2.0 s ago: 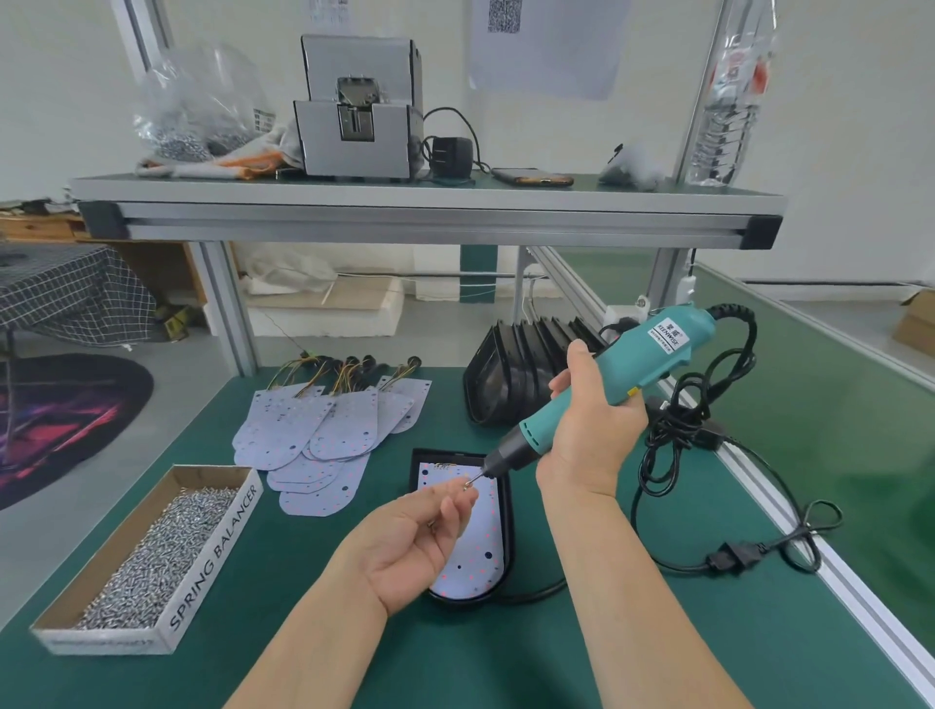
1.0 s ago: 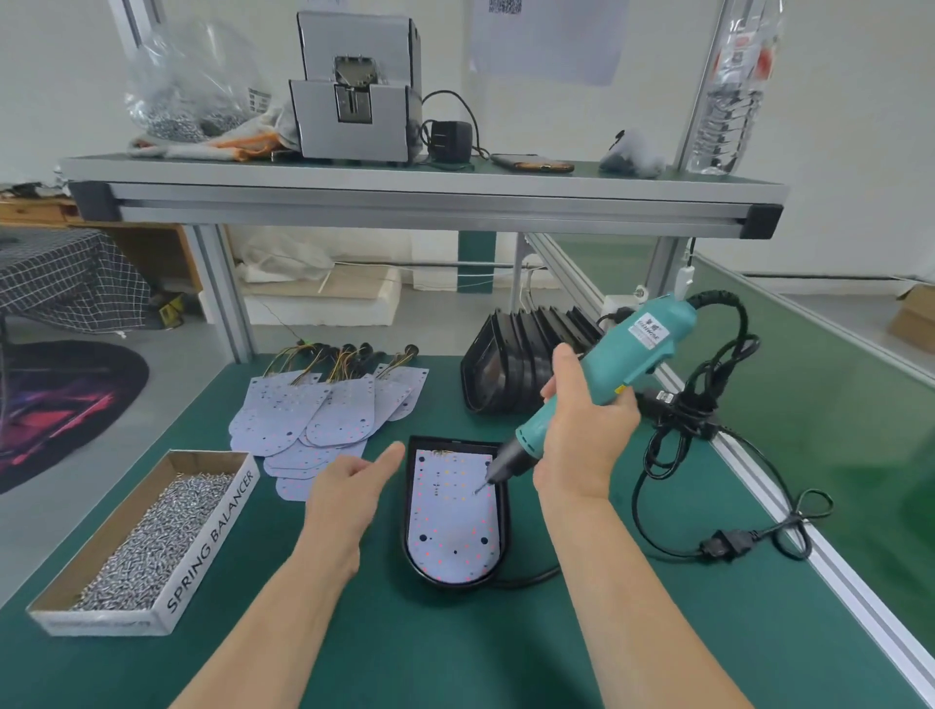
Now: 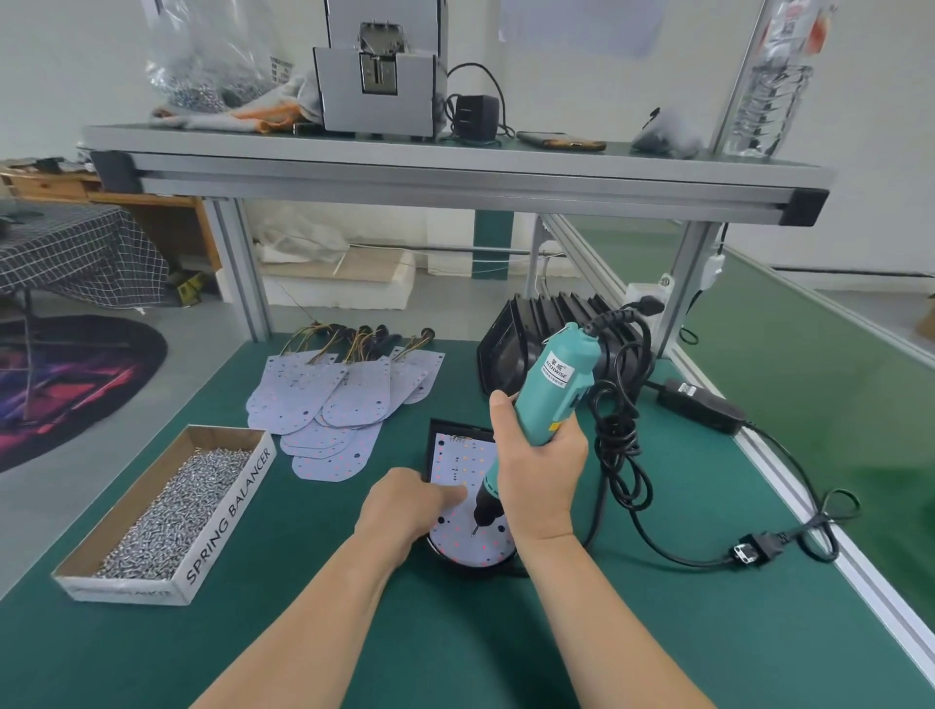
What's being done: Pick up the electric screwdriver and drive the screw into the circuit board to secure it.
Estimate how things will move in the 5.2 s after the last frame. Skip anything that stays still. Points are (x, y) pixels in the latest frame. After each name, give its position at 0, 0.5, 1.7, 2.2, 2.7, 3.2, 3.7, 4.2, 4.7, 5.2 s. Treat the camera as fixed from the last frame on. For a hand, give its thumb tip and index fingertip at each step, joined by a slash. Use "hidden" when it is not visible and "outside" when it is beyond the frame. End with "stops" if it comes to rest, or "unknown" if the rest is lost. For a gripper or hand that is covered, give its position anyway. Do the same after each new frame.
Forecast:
teal electric screwdriver: (544, 409) (544, 412) (648, 360) (648, 363) (643, 359) (632, 365) (565, 327) (500, 333) (486, 333) (496, 344)
small silver screw: hidden hidden (486, 457) (485, 459) (489, 455) (484, 453) (468, 433) hidden hidden hidden
left hand: (457, 488)/(424, 502) (461, 486)/(430, 503) (477, 470)/(491, 461) (479, 469)/(488, 466) (483, 460)/(481, 452) (477, 447)/(482, 438) (461, 463)/(429, 485) (463, 466)/(448, 480) stops
right hand: (500, 393)/(513, 421) (499, 396)/(512, 426) (607, 317)/(615, 346) (606, 319)/(610, 335) (612, 317)/(622, 340) (606, 326)/(613, 349) (533, 300)/(541, 327) (471, 318)/(481, 344) (457, 323)/(471, 346) (466, 329)/(478, 352)

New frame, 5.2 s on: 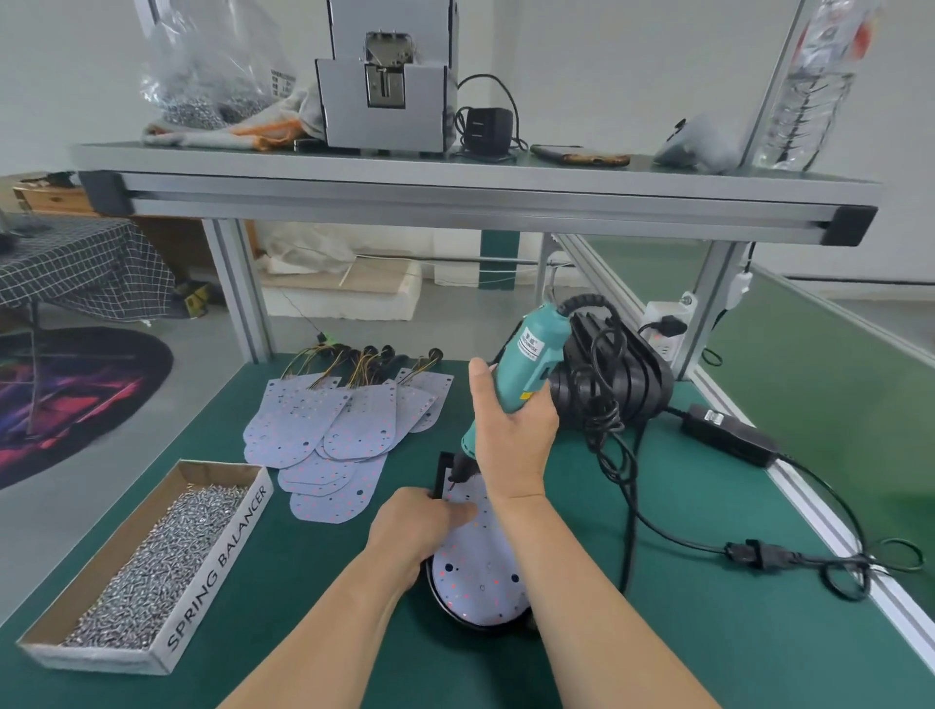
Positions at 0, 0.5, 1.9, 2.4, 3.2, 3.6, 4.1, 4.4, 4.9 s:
teal electric screwdriver: (514, 383) (638, 363) (687, 532) stops
black base with fitted circuit board: (478, 547) (478, 547) (481, 540) (504, 578) (834, 423) outside outside outside outside
left hand: (475, 506)/(458, 519) (479, 516)/(466, 522) (470, 511)/(462, 515) (489, 495)/(489, 529) (440, 487)/(451, 524) (447, 483)/(453, 524) (458, 490)/(458, 529) (460, 491)/(460, 530) (451, 486)/(458, 524)
right hand: (480, 362)/(492, 385) (599, 333)/(615, 353) (626, 512)/(627, 519) (555, 549)/(575, 550) (852, 460)/(867, 474) outside outside outside (691, 474)/(710, 489)

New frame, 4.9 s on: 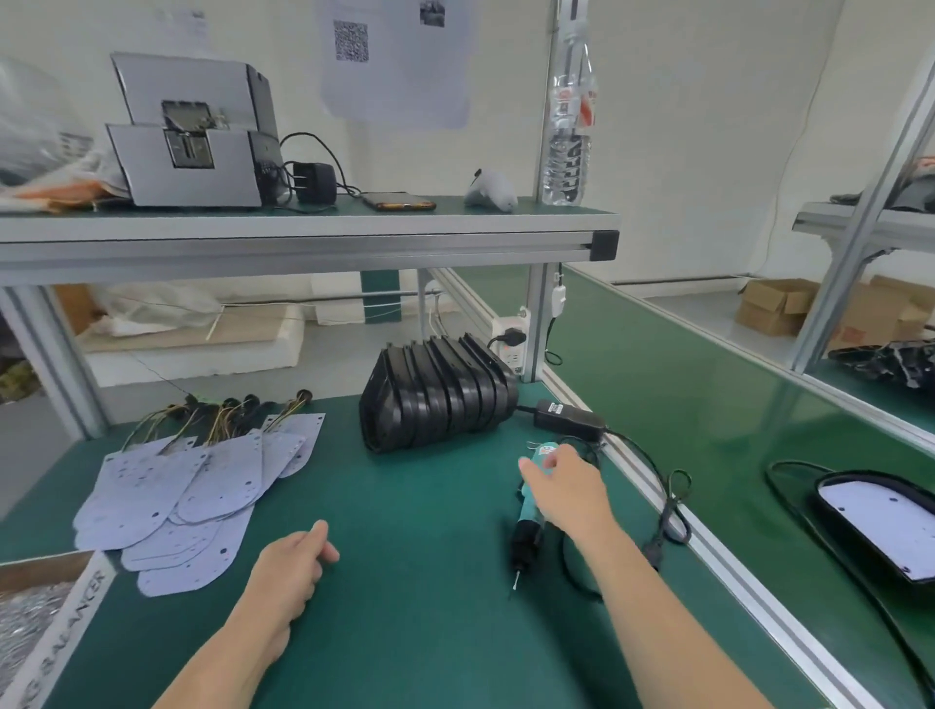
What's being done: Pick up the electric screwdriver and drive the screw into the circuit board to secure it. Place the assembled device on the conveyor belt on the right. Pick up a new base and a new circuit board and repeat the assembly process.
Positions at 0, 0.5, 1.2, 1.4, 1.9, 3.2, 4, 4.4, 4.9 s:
black plastic base: (381, 401) (381, 401) (381, 401) (381, 401) (381, 401) (374, 526) (357, 567) stops
white circuit board with cable: hidden hidden (149, 489) (149, 489) (149, 489) (179, 481) (340, 494) (359, 461) (294, 323)
left hand: (317, 522)/(330, 557) (318, 531)/(329, 560) outside outside/(20, 592) (187, 488)/(121, 486) (149, 472)/(157, 465) (305, 469)/(323, 458) (330, 439)/(363, 417) (274, 343)/(289, 325)
right hand: (526, 458)/(544, 468) (514, 486)/(539, 466) (502, 472)/(536, 457) (488, 462)/(523, 444) (380, 414)/(411, 447) (441, 494)/(463, 498) (384, 401)/(372, 434) (397, 354)/(393, 328) (344, 490)/(329, 513)

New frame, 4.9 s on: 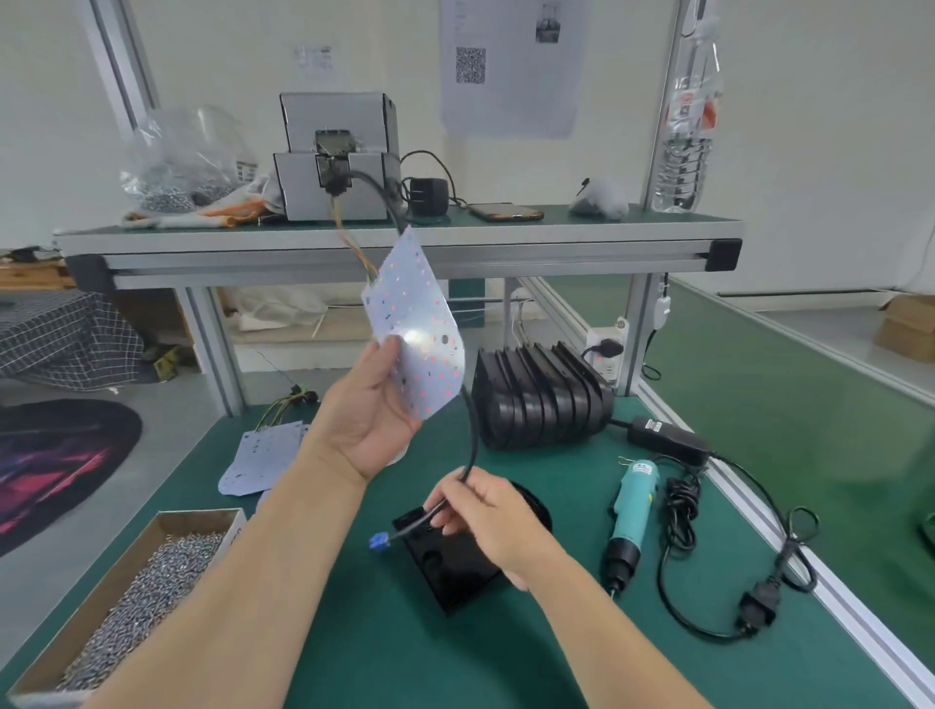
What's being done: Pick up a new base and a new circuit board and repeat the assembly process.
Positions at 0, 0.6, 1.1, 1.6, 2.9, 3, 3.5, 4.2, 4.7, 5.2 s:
black plastic base: (465, 556) (465, 556) (465, 556) (465, 556) (561, 517) (563, 519) (550, 540) (453, 539) (389, 514) (393, 517)
white circuit board with cable: (415, 325) (418, 502) (461, 494) (454, 489) (478, 470) (481, 468) (489, 491) (420, 511) (342, 496) (336, 505)
left hand: (399, 342)/(414, 326) (405, 505)/(422, 512) (447, 495)/(468, 494) (437, 488)/(458, 487) (458, 469)/(483, 455) (461, 465)/(485, 451) (466, 481)/(484, 460) (409, 490)/(440, 480) (329, 475)/(364, 460) (328, 483)/(366, 469)
right hand: (448, 483)/(434, 502) (582, 403)/(562, 428) (566, 428)/(549, 455) (564, 426)/(556, 461) (535, 478)/(509, 430) (530, 480)/(506, 419) (505, 438)/(521, 429) (492, 463)/(475, 453) (581, 462)/(576, 457) (436, 435)/(433, 418)

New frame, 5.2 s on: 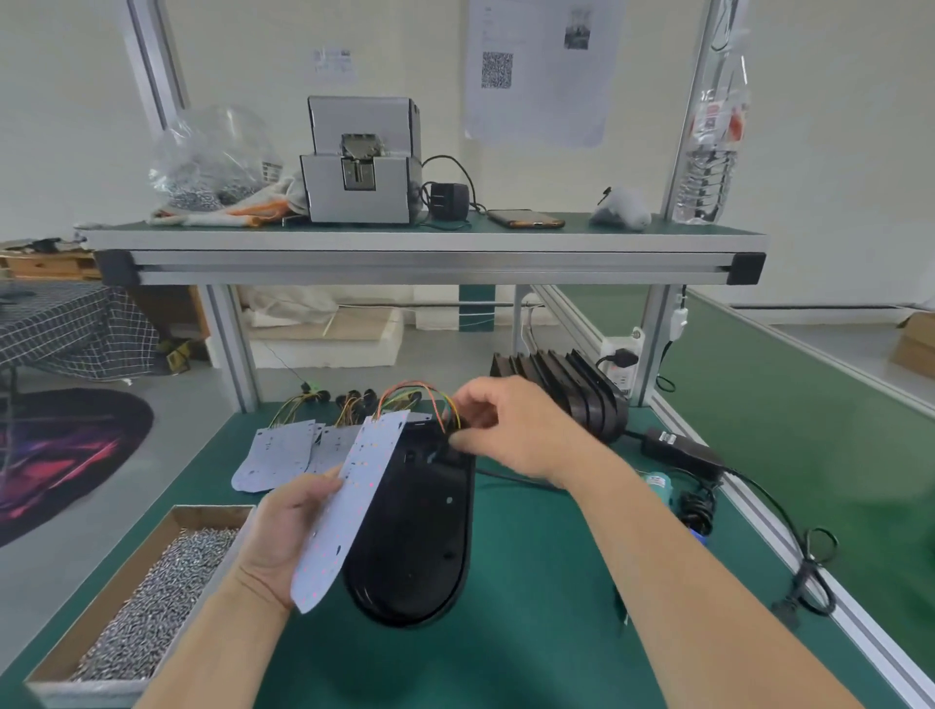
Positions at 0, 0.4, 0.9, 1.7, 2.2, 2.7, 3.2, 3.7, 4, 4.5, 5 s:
black plastic base: (412, 523) (438, 537) (457, 551) (472, 565) (455, 557) (469, 560) (456, 554) (459, 536) (457, 534) (428, 547) (429, 529)
white circuit board with cable: (351, 507) (380, 517) (404, 532) (426, 547) (398, 535) (422, 531) (401, 525) (412, 529) (414, 526) (435, 514) (428, 529)
left hand: (343, 485)/(381, 472) (362, 481)/(399, 481) (383, 492)/(422, 483) (411, 506)/(443, 492) (385, 497)/(423, 490) (409, 490)/(437, 483) (386, 487)/(422, 481) (392, 492)/(414, 485) (399, 490)/(408, 491) (404, 462)/(410, 448) (405, 450)/(408, 454)
right hand: (453, 441)/(451, 424) (452, 460)/(461, 444) (463, 455)/(478, 456) (471, 462)/(495, 460) (470, 473)/(464, 486) (472, 452)/(476, 457) (471, 449)/(445, 452) (498, 410)/(505, 430) (459, 478)/(479, 456) (482, 448)/(485, 455) (522, 458)/(497, 402)

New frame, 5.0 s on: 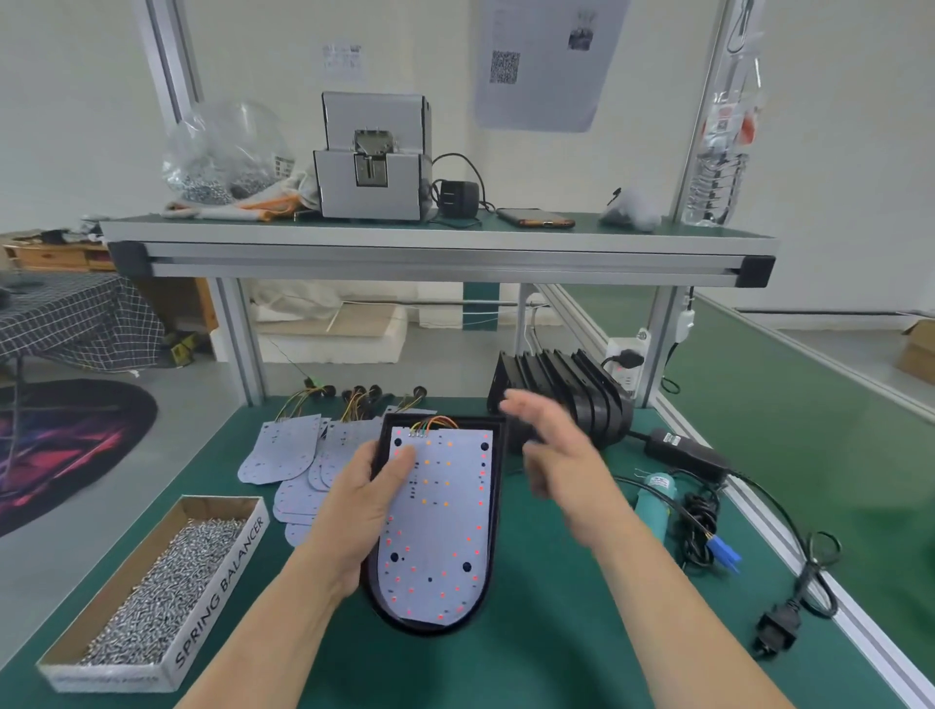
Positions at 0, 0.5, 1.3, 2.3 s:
black plastic base: (435, 523) (455, 546) (451, 536) (409, 557)
white circuit board with cable: (435, 523) (453, 546) (449, 535) hidden
left hand: (413, 444)/(416, 449) (456, 476)/(436, 457) (439, 479)/(433, 447) (369, 511)/(364, 506)
right hand: (528, 455)/(505, 400) (478, 506)/(475, 507) (516, 439)/(493, 457) (450, 496)/(480, 510)

